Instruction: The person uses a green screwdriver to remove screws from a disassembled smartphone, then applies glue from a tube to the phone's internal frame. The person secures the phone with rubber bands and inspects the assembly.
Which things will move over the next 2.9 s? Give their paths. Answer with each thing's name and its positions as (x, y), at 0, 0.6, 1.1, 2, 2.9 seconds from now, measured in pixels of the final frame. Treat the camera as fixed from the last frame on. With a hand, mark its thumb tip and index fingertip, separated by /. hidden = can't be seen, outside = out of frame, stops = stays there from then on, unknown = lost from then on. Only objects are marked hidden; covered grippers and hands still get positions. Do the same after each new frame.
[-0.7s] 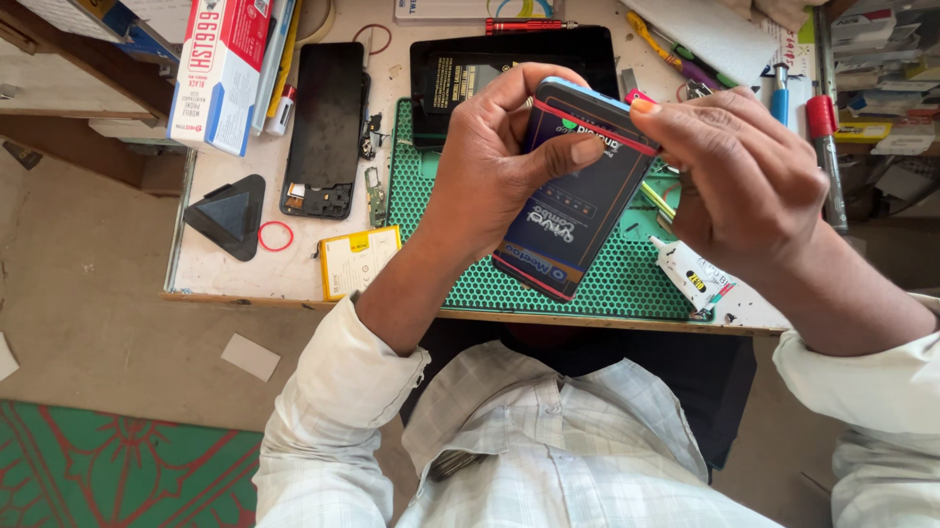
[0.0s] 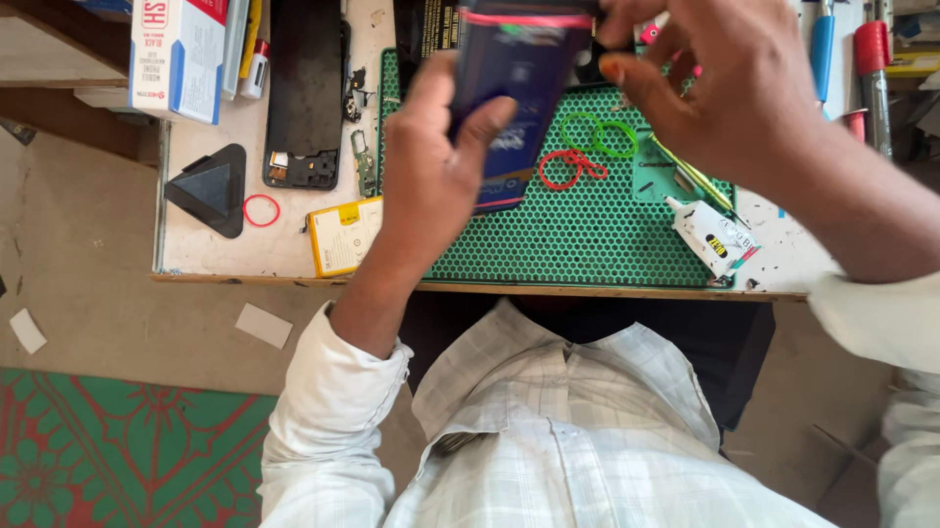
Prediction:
smartphone wrapped with red rubber bands: (511, 103) (510, 97) (559, 86) (539, 89) (611, 109)
green rubber band: (614, 139) (630, 101) (569, 120) (569, 118) (584, 151)
left hand: (517, 100)/(490, 65) (525, 111)/(536, 77) (566, 152)/(552, 116) (544, 138)/(542, 111) (600, 159)/(576, 67)
right hand: (614, 67)/(622, 38) (654, 126)/(650, 113) (578, 143)/(573, 137) (576, 128)/(581, 89) (573, 170)/(607, 28)

